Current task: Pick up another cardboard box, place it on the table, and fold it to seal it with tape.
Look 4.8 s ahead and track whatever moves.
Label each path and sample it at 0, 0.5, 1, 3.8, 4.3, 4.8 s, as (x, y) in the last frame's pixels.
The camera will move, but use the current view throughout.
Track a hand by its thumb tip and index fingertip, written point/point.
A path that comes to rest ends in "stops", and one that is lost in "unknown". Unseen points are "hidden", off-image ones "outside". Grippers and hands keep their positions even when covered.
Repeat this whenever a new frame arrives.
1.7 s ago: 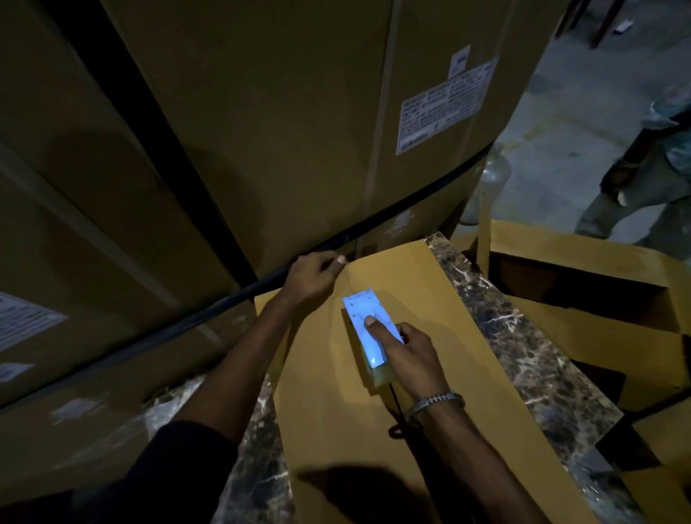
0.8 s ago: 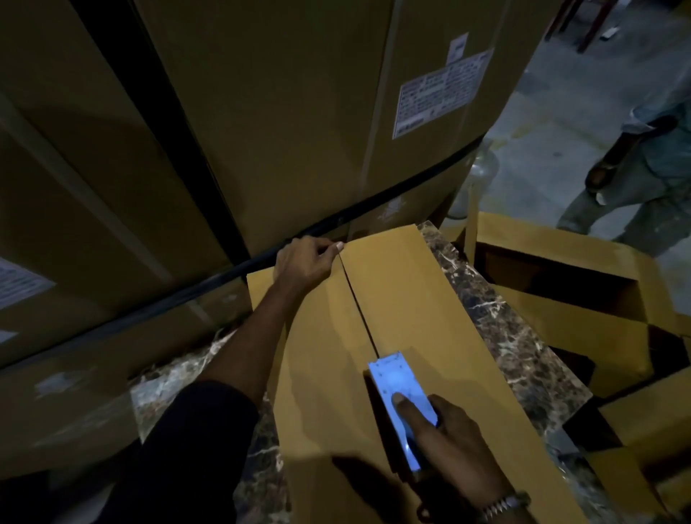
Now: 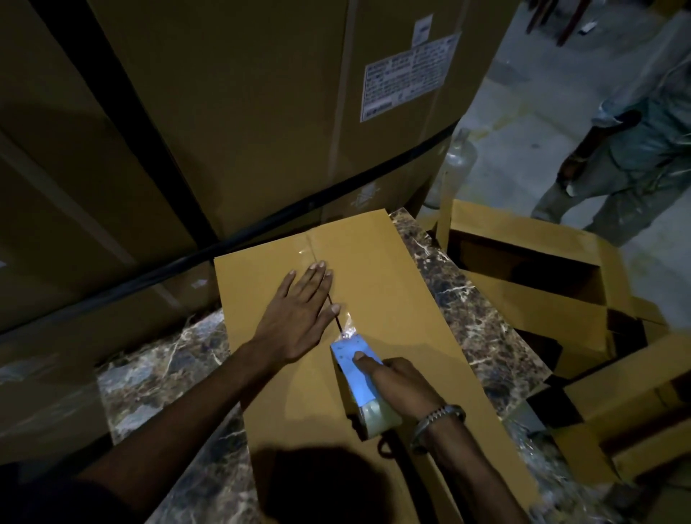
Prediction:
brown cardboard box: (358, 367) (354, 370) (354, 370) hidden (370, 404) (368, 399)
blue tape dispenser: (361, 380) (363, 382) (404, 490) hidden outside outside
right hand: (357, 348)/(371, 379) (363, 363)/(364, 389) (405, 476)/(413, 510) unknown

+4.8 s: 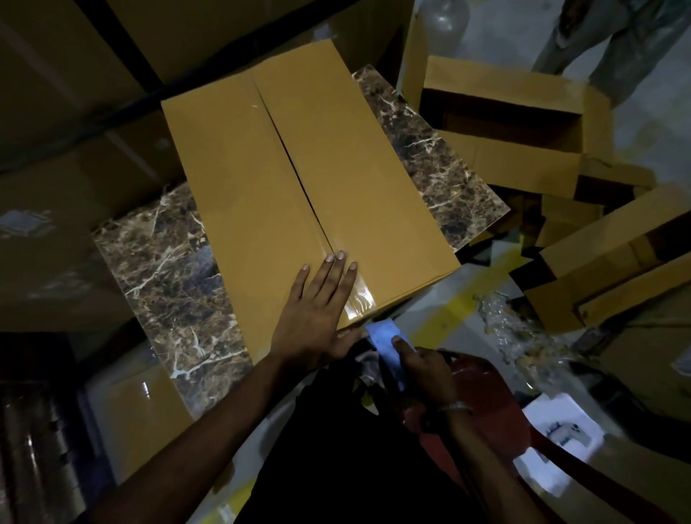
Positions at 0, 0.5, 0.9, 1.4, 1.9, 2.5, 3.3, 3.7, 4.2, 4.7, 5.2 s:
brown cardboard box: (302, 190) (307, 193) (308, 191) (307, 189) (307, 187) (310, 191) (312, 191) (297, 206) (304, 211) (275, 146) (272, 137)
blue tape dispenser: (389, 351) (481, 280) (445, 202) (443, 209) (444, 209) (444, 209) (444, 209) (444, 209) (444, 209) (444, 209) (432, 194)
left hand: (367, 324)/(348, 263) (383, 297)/(344, 256) (364, 275)/(336, 241) (369, 292)/(334, 251) (314, 267)/(292, 241) (315, 238)/(284, 224) (313, 235)/(277, 210) (284, 226)/(253, 191) (257, 184)/(192, 161) (229, 99)/(189, 89) (356, 183)/(341, 155)
right hand: (394, 338)/(401, 371) (479, 269)/(496, 299) (443, 215)/(456, 213) (445, 202)/(445, 199) (341, 263)/(321, 234) (240, 118)/(239, 90) (250, 59)/(268, 52) (289, 69)/(300, 40) (358, 84)/(374, 59) (393, 93)/(418, 78) (422, 200)/(440, 210)

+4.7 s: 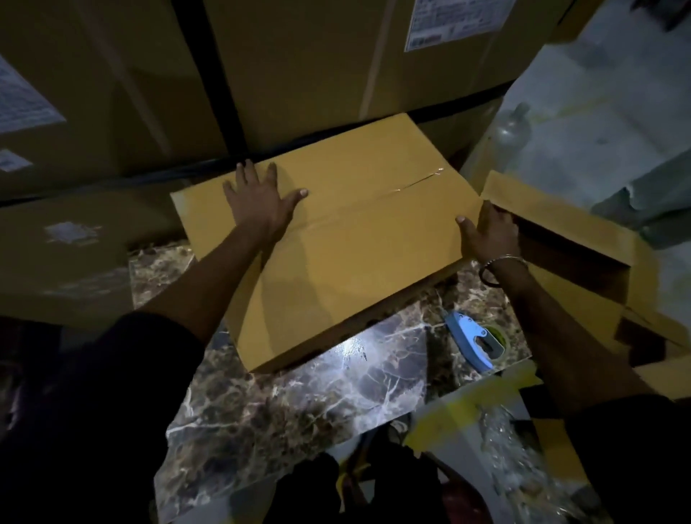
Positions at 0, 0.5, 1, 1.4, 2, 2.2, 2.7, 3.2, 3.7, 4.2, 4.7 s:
brown cardboard box: (329, 227) (333, 226) (348, 220) (344, 235) stops
blue tape dispenser: (475, 340) (473, 325) (477, 324) (494, 327) (290, 311) (246, 294) (254, 328) (256, 326) (237, 327) (246, 315) (233, 320)
left hand: (305, 187)/(270, 165) (404, 300)/(396, 268) (405, 297)/(394, 264) (378, 284)/(385, 296) (221, 282)/(227, 284) (211, 270)/(181, 261) (230, 321)/(234, 317) (223, 315)/(231, 318) (226, 320)/(215, 302) (186, 280)/(226, 283) (228, 300)/(235, 297)
right hand: (459, 218)/(484, 208) (460, 323)/(476, 337) (467, 341)/(479, 344) (498, 336)/(459, 319) (300, 311)/(283, 301) (267, 298)/(253, 289) (295, 333)/(276, 313) (295, 332)/(278, 313) (277, 331)/(262, 318) (268, 312)/(257, 305) (251, 319)/(249, 312)

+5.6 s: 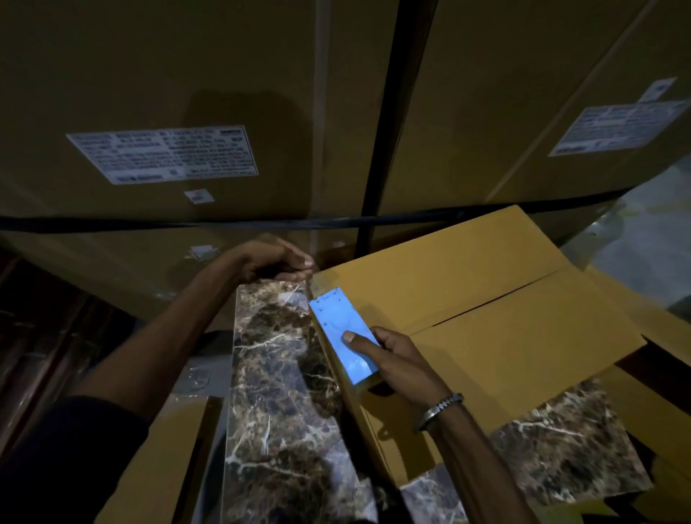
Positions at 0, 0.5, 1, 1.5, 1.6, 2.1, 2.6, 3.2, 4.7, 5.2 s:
brown cardboard box: (462, 322) (462, 322) (462, 322) (462, 322) (462, 322) (462, 322) (462, 322) (473, 323) (471, 328) (469, 336)
blue tape dispenser: (345, 337) (332, 318) (334, 317) (327, 321) (327, 320) (326, 323) (353, 378) (367, 403) outside outside
left hand: (304, 270)/(309, 269) (305, 272)/(311, 269) (298, 275)/(301, 271) (302, 290)/(314, 278) (305, 295)/(312, 281) (288, 315)/(313, 273) (281, 319)/(310, 270) (320, 282)/(314, 278) (341, 309)/(316, 301) (387, 353)/(340, 333)
right hand: (352, 335)/(347, 348) (328, 305)/(330, 330) (331, 298)/(344, 328) (321, 304)/(334, 330) (324, 302)/(337, 326) (326, 304)/(341, 331) (357, 363)/(360, 384) (366, 381)/(389, 419) (402, 487)/outside (411, 512)/outside

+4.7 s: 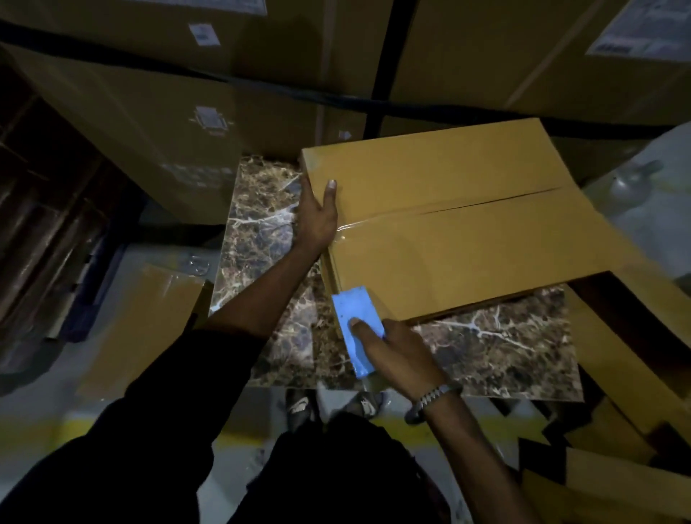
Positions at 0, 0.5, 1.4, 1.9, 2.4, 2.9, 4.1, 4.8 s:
brown cardboard box: (451, 214) (445, 221) (446, 224) (447, 225) (452, 227) (470, 222) (474, 212) (467, 217)
blue tape dispenser: (360, 332) (357, 348) (368, 390) (370, 401) (477, 363) (490, 354) (499, 366) (499, 366)
left hand: (330, 177)/(309, 175) (366, 224)/(325, 201) (378, 254)/(348, 223) (378, 254)/(347, 223) (372, 283)/(343, 255) (361, 283)/(332, 264) (347, 281)/(330, 274) (414, 259)/(385, 236)
right hand: (351, 314)/(368, 347) (355, 335)/(363, 365) (369, 382)/(389, 417) (370, 386)/(385, 435) (476, 359)/(479, 377) (486, 365)/(493, 374) (299, 196)/(297, 163) (534, 215)/(553, 201)

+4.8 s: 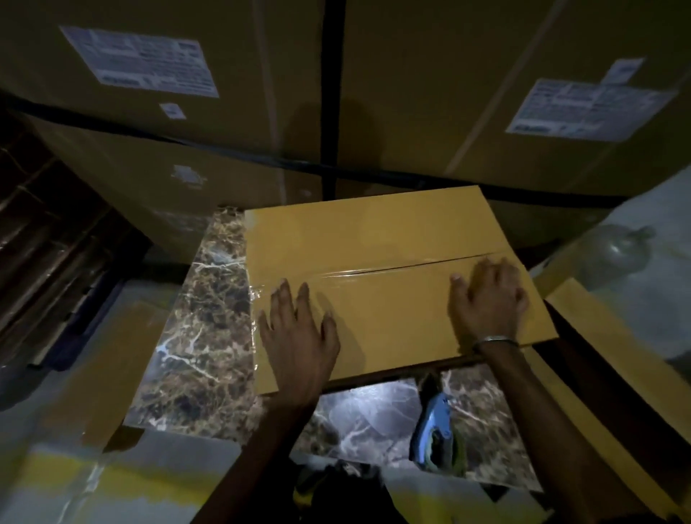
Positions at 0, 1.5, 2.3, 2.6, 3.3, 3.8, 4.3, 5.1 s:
brown cardboard box: (389, 276) (288, 284) (292, 307) stops
blue tape dispenser: (437, 434) (441, 420) (476, 326) (476, 331) (487, 320) (491, 311) (494, 311) (517, 323)
left hand: (324, 314)/(300, 289) (391, 350)/(385, 316) (400, 310)/(409, 320) (448, 287)/(453, 304) (468, 279)/(472, 295) (462, 285)/(474, 290) (460, 299)/(477, 295) (476, 311)/(486, 314)
right hand: (457, 278)/(482, 265) (419, 435)/(427, 444) (495, 317)/(477, 308) (496, 325)/(472, 325) (507, 314)/(485, 318) (516, 312)/(495, 292) (517, 308)/(496, 299) (540, 315)/(536, 325)

